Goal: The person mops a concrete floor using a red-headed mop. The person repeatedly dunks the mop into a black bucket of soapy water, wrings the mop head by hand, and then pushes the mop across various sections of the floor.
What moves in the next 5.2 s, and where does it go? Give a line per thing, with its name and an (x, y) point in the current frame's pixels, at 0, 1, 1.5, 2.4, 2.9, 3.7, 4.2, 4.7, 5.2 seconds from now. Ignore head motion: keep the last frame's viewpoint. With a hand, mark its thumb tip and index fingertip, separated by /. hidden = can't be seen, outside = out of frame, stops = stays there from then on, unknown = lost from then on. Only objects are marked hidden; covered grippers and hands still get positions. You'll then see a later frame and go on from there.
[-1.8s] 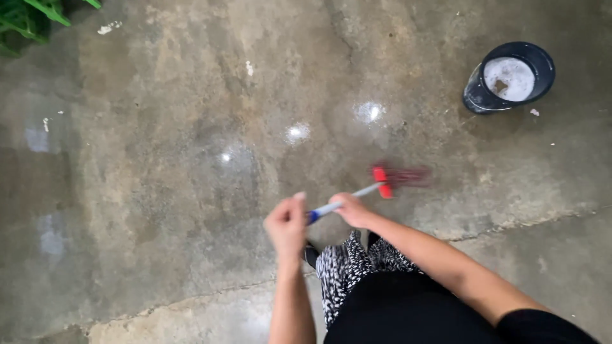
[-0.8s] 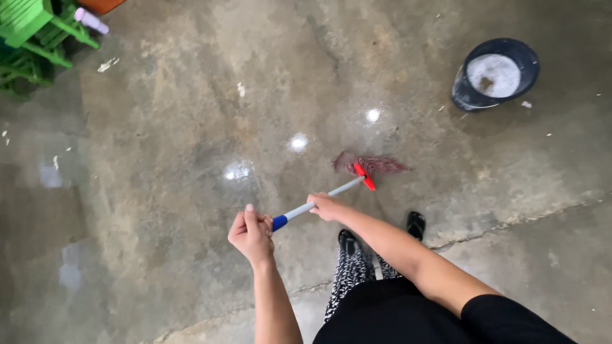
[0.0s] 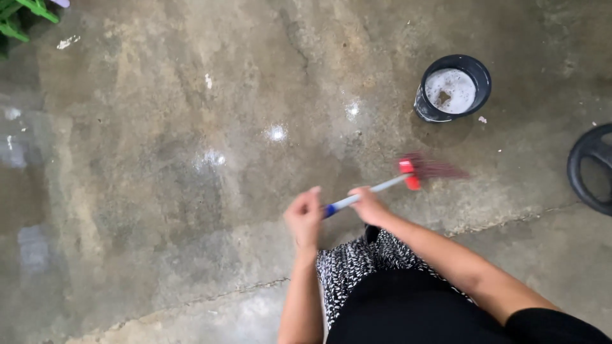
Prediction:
red-headed mop with grey and blue handle: (378, 188) (358, 208) (479, 177) (547, 161) (496, 163) outside outside outside outside
left hand: (315, 192)/(318, 202) (276, 224)/(283, 239) (423, 175)/(428, 191) (486, 159)/(490, 168) (446, 163)/(453, 181) (610, 111)/outside (583, 121)/(586, 138) (604, 83)/(607, 106) outside
right hand: (349, 202)/(351, 195) (329, 221)/(332, 222) (441, 188)/(442, 188) (501, 172)/(500, 171) (445, 182)/(448, 178) (567, 137)/(568, 134) (556, 145)/(555, 141) (535, 131)/(541, 128) outside

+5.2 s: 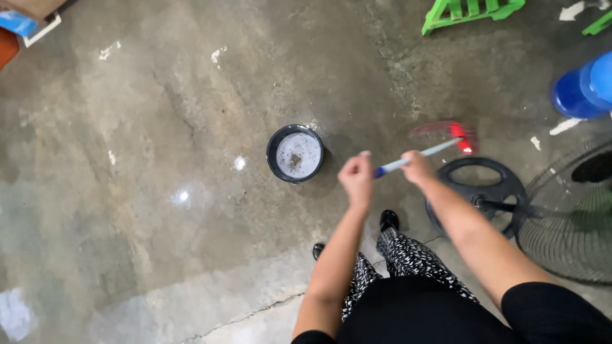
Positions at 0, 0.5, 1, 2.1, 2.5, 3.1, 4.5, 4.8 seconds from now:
red-headed mop with grey and blue handle: (426, 153) (364, 180) (253, 223) (249, 171) (247, 170) (253, 173) (291, 200) (299, 215)
black bucket of soapy water: (295, 154) (295, 154) (295, 154) (300, 155) (302, 165) (316, 203) (315, 241) (315, 241)
left hand: (365, 156)/(369, 165) (292, 195)/(300, 211) (211, 240)/(199, 232) (253, 172)/(254, 178) (253, 173)/(254, 179) (259, 176)/(258, 184) (312, 207)/(311, 208) (316, 218)/(318, 216)
right hand: (395, 163)/(399, 156) (342, 198)/(346, 193) (267, 221)/(270, 214) (310, 166)/(310, 171) (310, 180)/(308, 180) (319, 220)/(320, 221) (325, 231)/(323, 223) (313, 236)/(312, 218)

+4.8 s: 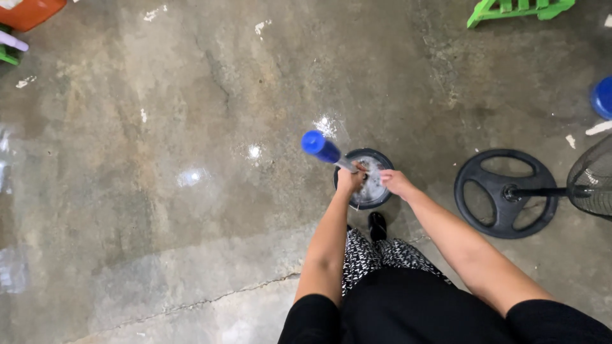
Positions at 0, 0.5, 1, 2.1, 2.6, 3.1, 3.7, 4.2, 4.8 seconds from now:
red-headed mop with grey and blue handle: (346, 165) (382, 155) (388, 169) (387, 163) (401, 124) (384, 110) (369, 108) (366, 112) (354, 111)
left hand: (364, 169)/(365, 169) (374, 177)/(378, 160) (347, 185)/(346, 169) (360, 187)/(352, 171) (370, 199)/(356, 171) (368, 182)/(365, 166) (378, 176)/(372, 161) stops
right hand: (368, 177)/(367, 162) (370, 172)/(369, 165) (370, 174)/(369, 169) (370, 170)/(370, 162) (386, 140)/(400, 113) (400, 136)/(397, 118) (389, 171)/(392, 171) (384, 182)/(393, 170) (372, 185)/(378, 178)

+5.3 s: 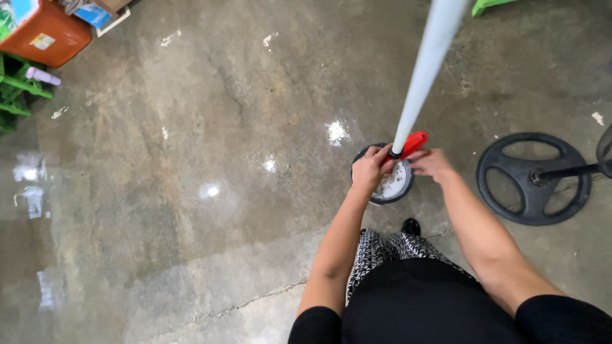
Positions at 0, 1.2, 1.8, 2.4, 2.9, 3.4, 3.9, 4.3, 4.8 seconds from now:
red-headed mop with grey and blue handle: (414, 100) (347, 89) (343, 93) (357, 93) (366, 96) (412, 111) (387, 181) (448, 197) (431, 211)
left hand: (396, 160)/(391, 144) (411, 149)/(400, 141) (407, 146)/(397, 139) (393, 158)/(385, 146) (389, 158)/(383, 153) (379, 151)/(371, 108) (270, 169)/(276, 178) (430, 208)/(424, 208) (379, 235)/(383, 238)
right hand: (410, 161)/(411, 151) (401, 136)/(389, 137) (403, 138)/(391, 136) (422, 146)/(421, 143) (354, 117)/(366, 88) (395, 120)/(399, 116) (408, 184)/(406, 170) (431, 199)/(433, 196) (392, 221)/(402, 223)

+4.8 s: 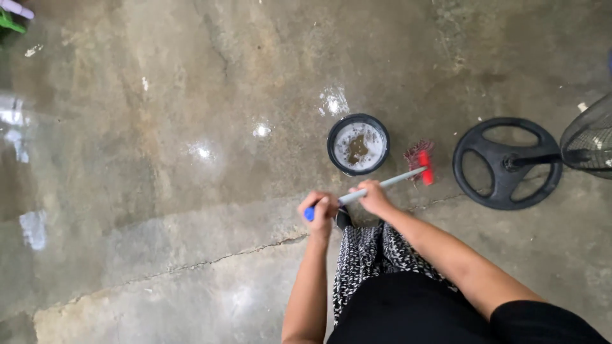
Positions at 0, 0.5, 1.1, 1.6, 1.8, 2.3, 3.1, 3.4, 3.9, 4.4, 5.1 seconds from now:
red-headed mop with grey and blue handle: (384, 183) (402, 187) (351, 199) (310, 216) (342, 215) (324, 204) (317, 213) (361, 207) (253, 225) (264, 222) (255, 228)
left hand: (324, 199)/(328, 202) (339, 201)/(341, 210) (293, 212)/(298, 217) (240, 239)/(245, 246) (278, 228)/(285, 231) (254, 230)/(258, 240) (248, 235)/(252, 247) (308, 223)/(313, 229) (175, 252)/(181, 260) (205, 239)/(209, 244) (191, 251)/(197, 254)
right hand: (351, 190)/(361, 193) (369, 194)/(378, 195) (327, 204)/(331, 208) (293, 218)/(302, 221) (324, 215)/(332, 220) (305, 208)/(311, 210) (299, 217)/(306, 219) (340, 208)/(342, 204) (243, 228)/(249, 230) (250, 223)/(256, 227) (244, 231)/(251, 234)

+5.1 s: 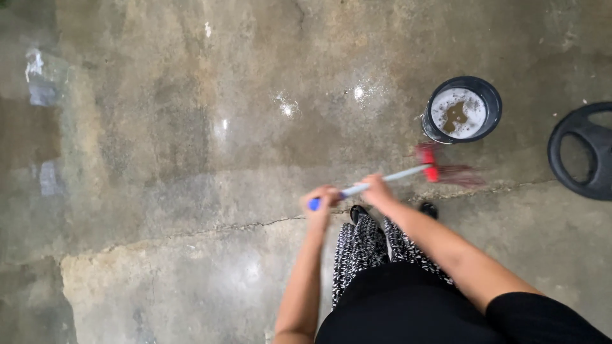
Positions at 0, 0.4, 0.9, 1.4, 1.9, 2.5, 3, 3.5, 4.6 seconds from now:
red-headed mop with grey and blue handle: (388, 178) (377, 175) (366, 179) (366, 175) (309, 184) (343, 185) (279, 187) (308, 184) (217, 191)
left hand: (330, 190)/(336, 194) (319, 182)/(321, 195) (318, 184)/(323, 195) (307, 169)/(309, 175) (253, 191)/(255, 194) (291, 192)/(293, 195) (211, 196)/(215, 199) (254, 198)/(256, 202) (142, 198)/(150, 203)
right hand: (354, 185)/(361, 190) (352, 184)/(351, 186) (341, 189)/(343, 190) (349, 183)/(350, 179) (285, 188)/(294, 193) (319, 184)/(328, 189) (263, 198)/(260, 193) (288, 192)/(295, 196) (208, 196)/(216, 199)

